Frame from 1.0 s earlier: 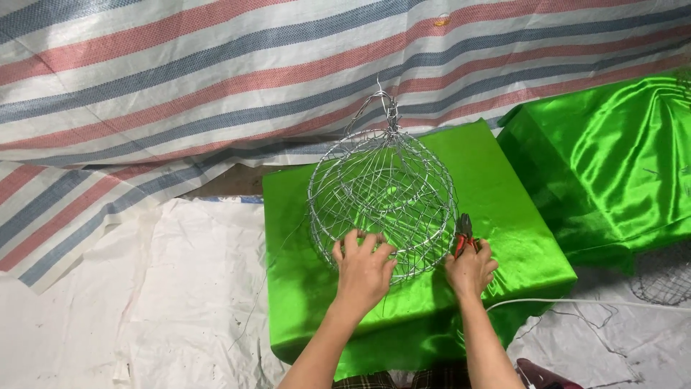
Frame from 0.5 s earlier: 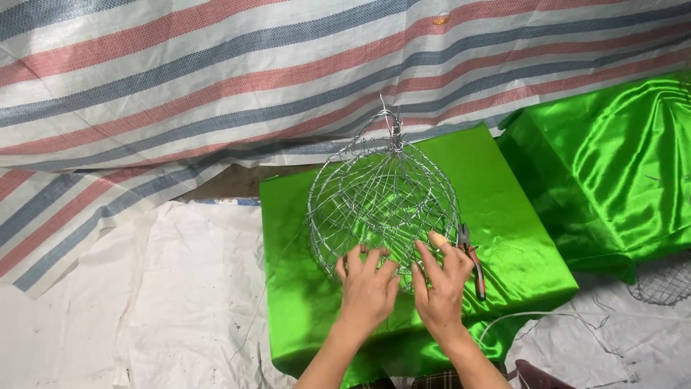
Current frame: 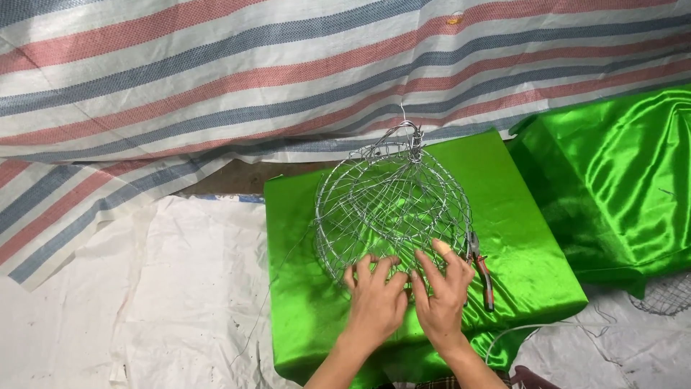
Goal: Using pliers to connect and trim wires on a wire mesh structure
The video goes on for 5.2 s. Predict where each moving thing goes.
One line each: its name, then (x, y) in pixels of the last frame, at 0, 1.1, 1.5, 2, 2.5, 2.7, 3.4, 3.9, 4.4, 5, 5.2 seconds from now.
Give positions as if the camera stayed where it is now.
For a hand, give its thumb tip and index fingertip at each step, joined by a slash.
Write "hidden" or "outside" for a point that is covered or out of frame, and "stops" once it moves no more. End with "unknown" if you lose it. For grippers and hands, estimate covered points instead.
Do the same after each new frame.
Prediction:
silver wire mesh cage: (393, 218) (393, 221) (392, 221) (394, 222) (392, 222) (394, 223) (392, 226) (392, 227) (399, 228) stops
left hand: (401, 291)/(403, 279) (406, 285)/(403, 279) (406, 287)/(402, 279) (402, 287)/(405, 280) (411, 286)/(416, 272) (415, 288)/(409, 269) (417, 290)/(407, 280) (415, 292)/(410, 279) (408, 298)/(406, 287) (411, 297)/(408, 283) (415, 292)/(417, 279)
right hand: (414, 272)/(416, 251) (424, 277)/(408, 255) (412, 285)/(405, 258) (402, 287)/(407, 277) (409, 322)/(419, 283) (398, 319)/(417, 279) (406, 300)/(409, 297) (415, 305)/(421, 305) (425, 317)/(419, 305) (415, 319)/(410, 308) (405, 299)/(407, 295)

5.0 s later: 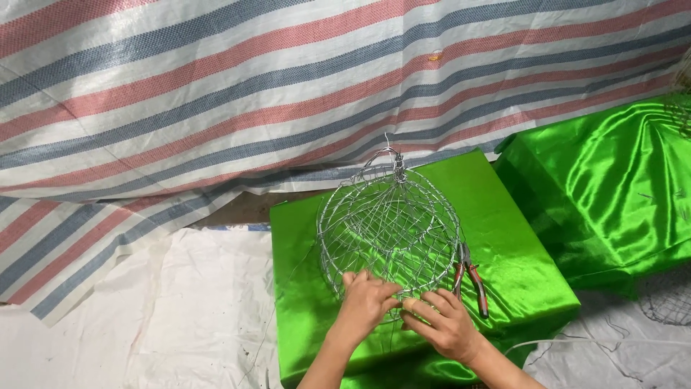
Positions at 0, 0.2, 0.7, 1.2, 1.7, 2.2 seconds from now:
left hand: (403, 301)/(401, 289) (408, 297)/(409, 285) (401, 295)/(402, 296) (400, 293)/(400, 299) (400, 290)/(405, 274) (395, 273)/(374, 250)
right hand: (408, 321)/(403, 311) (396, 302)/(397, 297) (402, 278)/(407, 266) (401, 279)/(410, 280) (431, 281)/(434, 270) (414, 319)/(412, 312)

